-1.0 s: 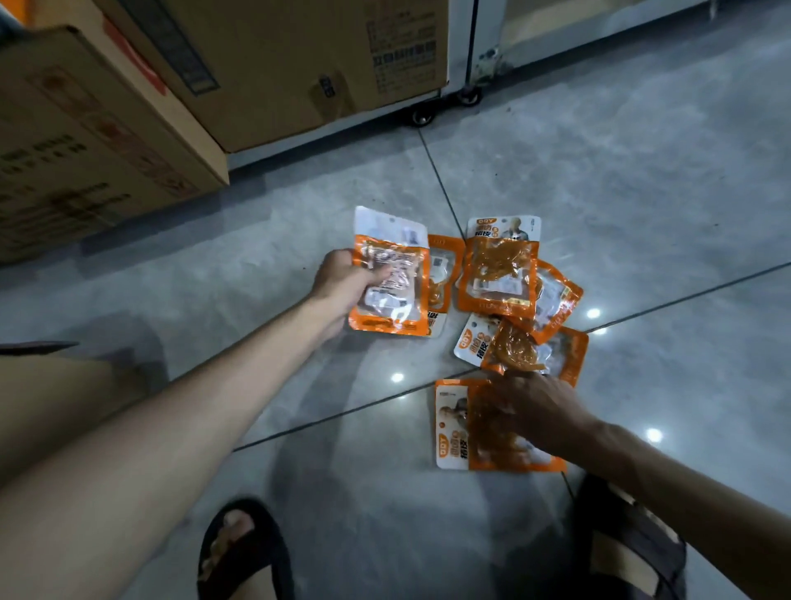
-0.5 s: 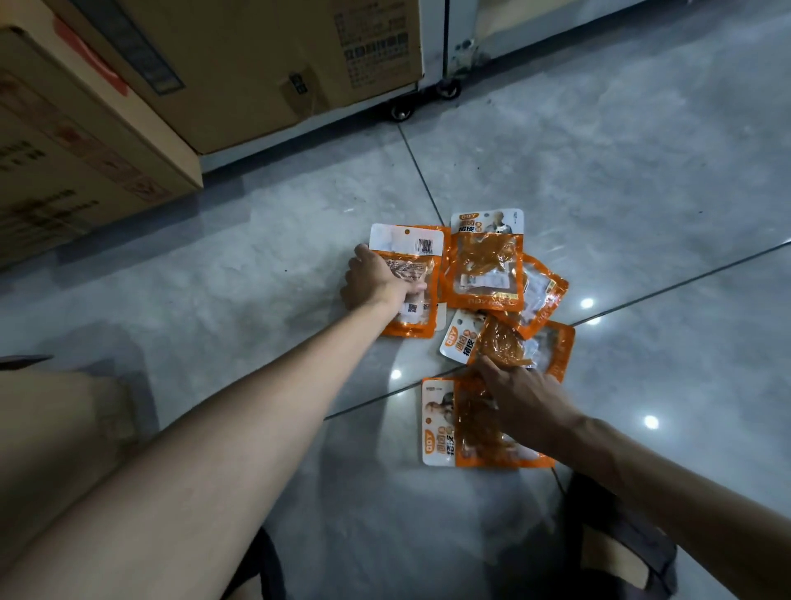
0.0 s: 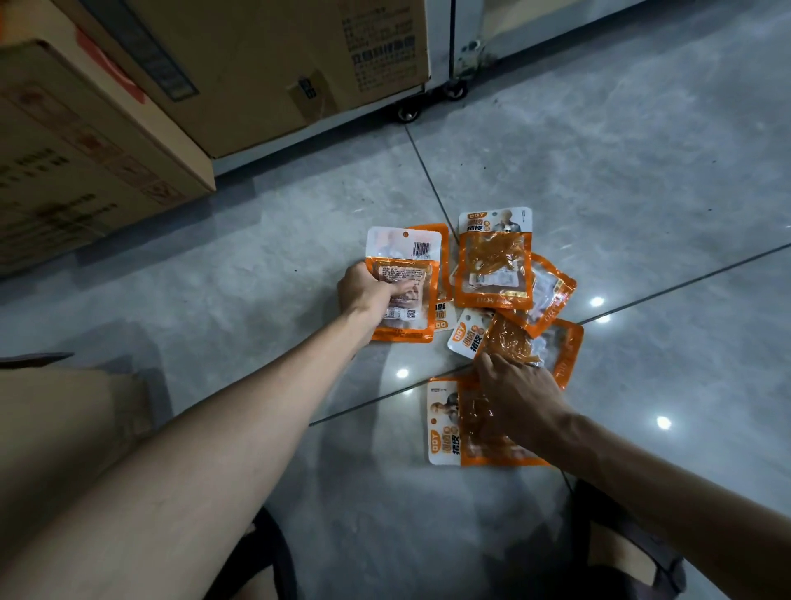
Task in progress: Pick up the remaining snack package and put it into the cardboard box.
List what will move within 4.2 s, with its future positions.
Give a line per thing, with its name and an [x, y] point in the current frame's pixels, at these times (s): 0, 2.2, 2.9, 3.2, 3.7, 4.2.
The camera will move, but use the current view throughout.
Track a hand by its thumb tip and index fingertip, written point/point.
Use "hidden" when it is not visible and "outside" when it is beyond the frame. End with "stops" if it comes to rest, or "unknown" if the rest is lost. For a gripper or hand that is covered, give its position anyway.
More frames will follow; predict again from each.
orange snack packet with barcode label: [402, 285] outside outside outside outside outside
orange snack packet: [486, 423] outside outside outside outside outside
left hand: [416, 282]/[393, 277] outside outside outside outside [226, 310]/[216, 278]
right hand: [474, 401]/[474, 353] outside outside outside outside [365, 290]/[348, 286]

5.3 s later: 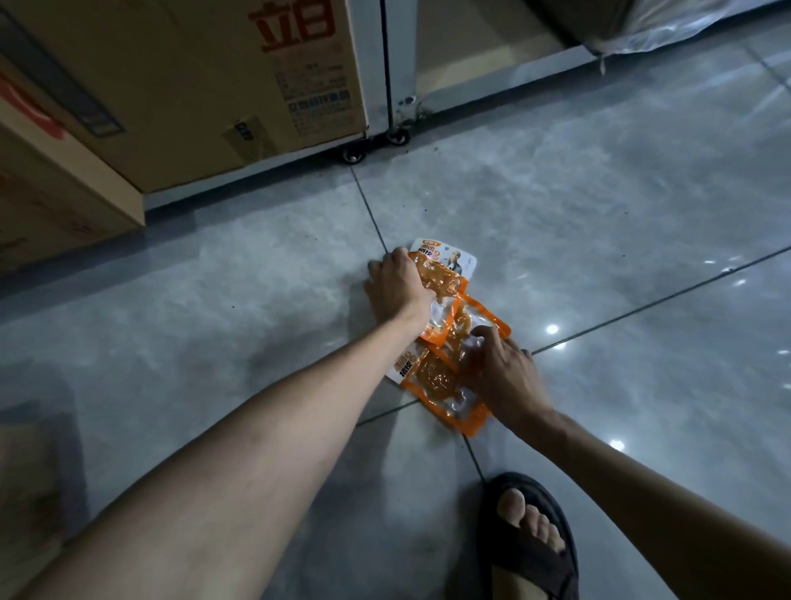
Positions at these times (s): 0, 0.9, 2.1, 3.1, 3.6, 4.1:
orange snack packet: [438, 285] [387, 378] [249, 360] outside outside outside
orange snack packet: [470, 334] [467, 327] [320, 334] outside outside outside
orange snack packet: [439, 386] [450, 397] hidden hidden hidden hidden
left hand: [431, 290]/[402, 260] [393, 367]/[384, 371] [282, 317]/[286, 327] outside outside outside
right hand: [457, 378]/[474, 339] [462, 315]/[470, 316] [338, 312]/[333, 321] outside outside outside

